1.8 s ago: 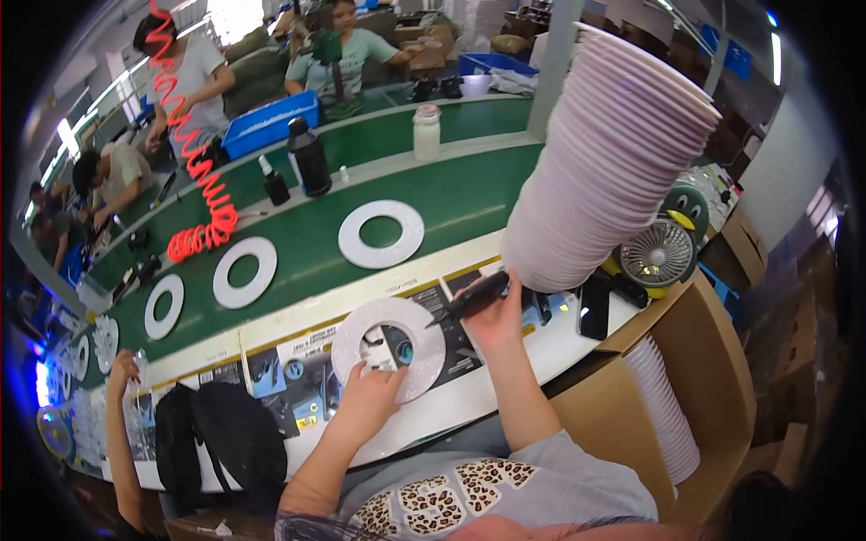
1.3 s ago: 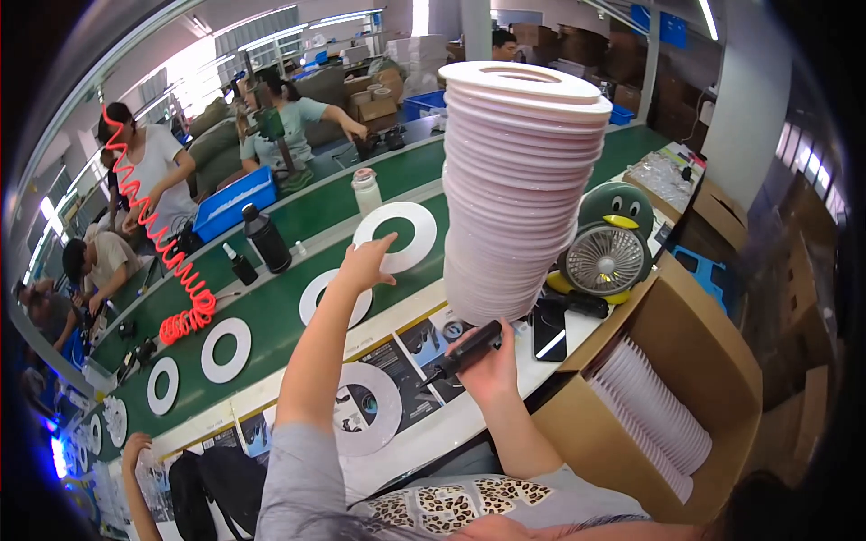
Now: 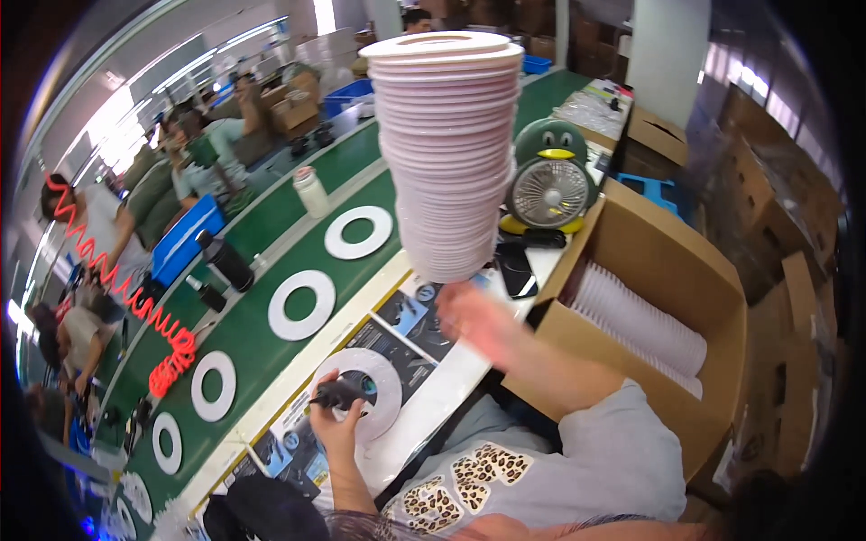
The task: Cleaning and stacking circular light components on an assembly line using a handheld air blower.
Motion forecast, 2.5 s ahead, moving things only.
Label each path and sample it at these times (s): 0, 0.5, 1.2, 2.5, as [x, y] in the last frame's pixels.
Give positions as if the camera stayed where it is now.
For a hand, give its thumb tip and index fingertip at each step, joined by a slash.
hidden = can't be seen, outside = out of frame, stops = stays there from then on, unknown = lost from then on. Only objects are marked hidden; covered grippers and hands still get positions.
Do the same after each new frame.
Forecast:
black squeeze bottle with nozzle: [338, 395] [341, 398] [335, 394] [407, 352]
right hand: [464, 300]/[456, 286] [593, 167]/[604, 149] [599, 165]/[606, 154] [423, 355]/[399, 361]

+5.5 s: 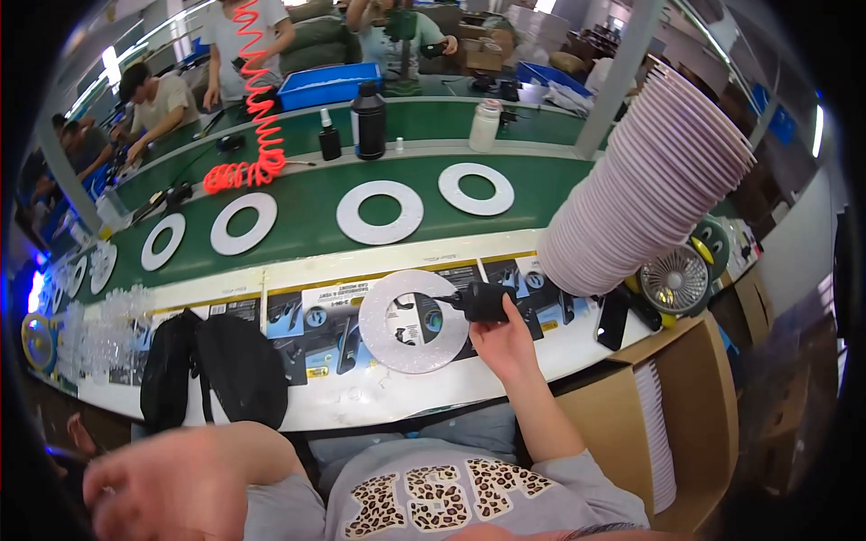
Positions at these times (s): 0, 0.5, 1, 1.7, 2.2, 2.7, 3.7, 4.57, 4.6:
black squeeze bottle with nozzle: [482, 302] [492, 244] [487, 250] [491, 249] [498, 259] [490, 262] stops
right hand: [508, 298]/[491, 293] [510, 229]/[500, 226] [469, 241]/[492, 221] [475, 240]/[494, 227] [536, 232]/[504, 240] [518, 232]/[495, 248] [513, 231]/[490, 250] stops

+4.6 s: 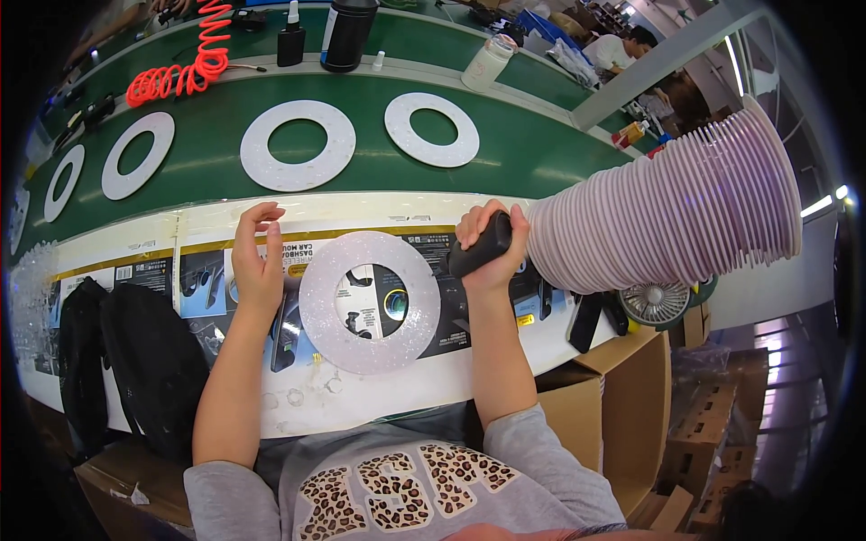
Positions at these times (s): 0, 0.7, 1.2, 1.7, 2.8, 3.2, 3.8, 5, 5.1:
black squeeze bottle with nozzle: [480, 246] [477, 253] [459, 258] [469, 257] [455, 243] [480, 287] hidden [453, 312] [454, 311]
right hand: [519, 206]/[485, 230] [524, 215]/[486, 238] [500, 214]/[460, 241] [511, 213]/[473, 241] [503, 202]/[462, 226] [534, 242]/[491, 268] unknown

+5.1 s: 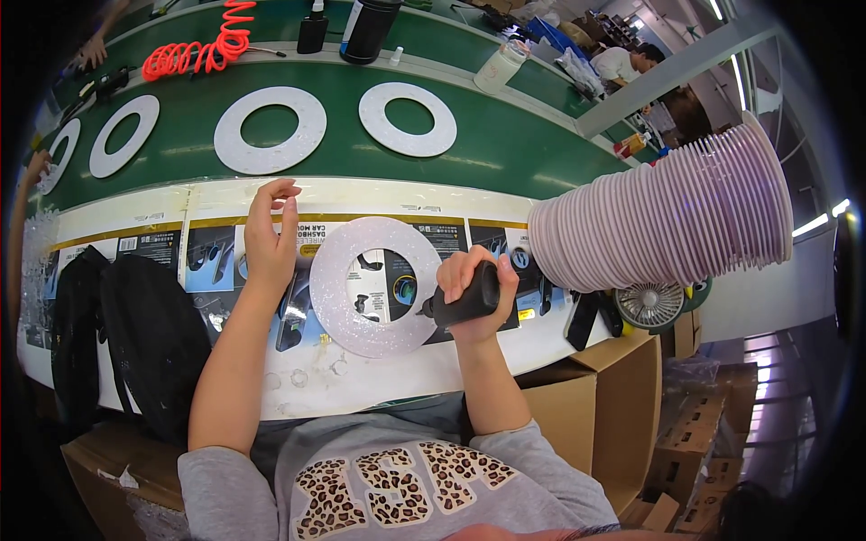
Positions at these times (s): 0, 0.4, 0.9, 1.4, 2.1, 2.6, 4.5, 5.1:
black squeeze bottle with nozzle: [464, 296] [496, 308] [488, 311] [496, 308] [494, 300] [491, 297] [439, 313] [445, 332]
right hand: [509, 256]/[470, 284] [547, 273]/[506, 297] [533, 277]/[495, 302] [542, 275]/[503, 298] [540, 269]/[506, 290] [534, 265]/[502, 287] [482, 266]/[451, 294] [493, 285]/[460, 316]

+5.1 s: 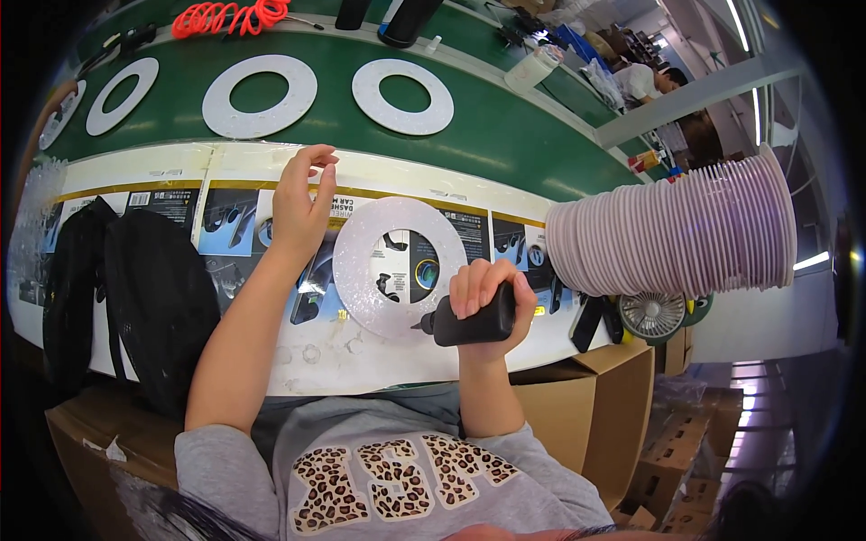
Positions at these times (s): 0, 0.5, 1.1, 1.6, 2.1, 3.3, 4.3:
black squeeze bottle with nozzle: [472, 316] [461, 323] [464, 324] [426, 314] [419, 308] [426, 280] [518, 255]
flat white ring: [399, 266] [399, 266] [399, 266] [399, 266] [399, 266] [399, 266] [378, 254]
right hand: [523, 275]/[488, 302] [507, 282]/[473, 311] [514, 283]/[480, 311] [474, 265]/[440, 299] [461, 261]/[429, 294] [473, 231]/[440, 258] [556, 258]/[538, 245]

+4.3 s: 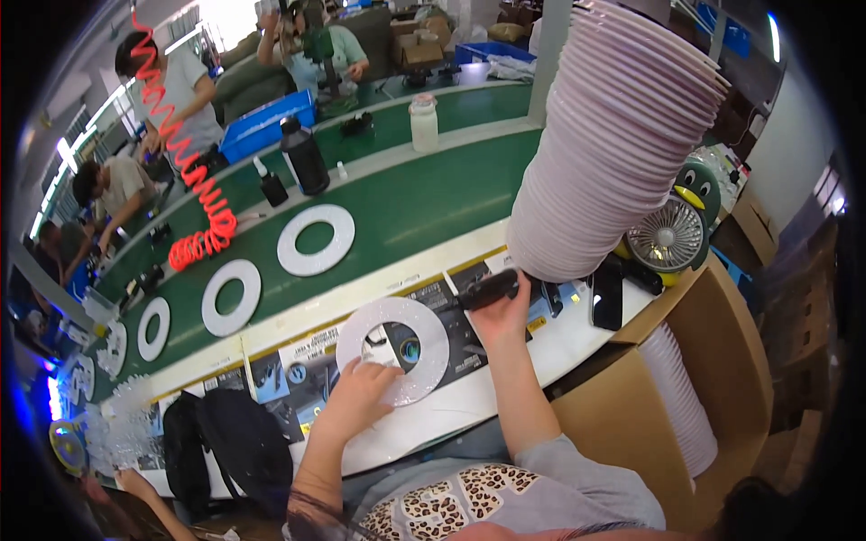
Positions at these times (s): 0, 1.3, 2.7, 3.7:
black squeeze bottle with nozzle: [487, 291] [494, 314] [524, 299] [426, 268]
flat white ring: [392, 350] [452, 199] stops
small stack of white rings: [655, 38] [677, 54] [352, 269] [354, 366]
left hand: [389, 408]/[399, 374] [681, 104]/[669, 39] [383, 339]/[378, 274] [271, 451]/[254, 417]
right hand: [523, 270]/[500, 270] [534, 290]/[506, 296] [542, 274]/[533, 271] [420, 254]/[446, 233]

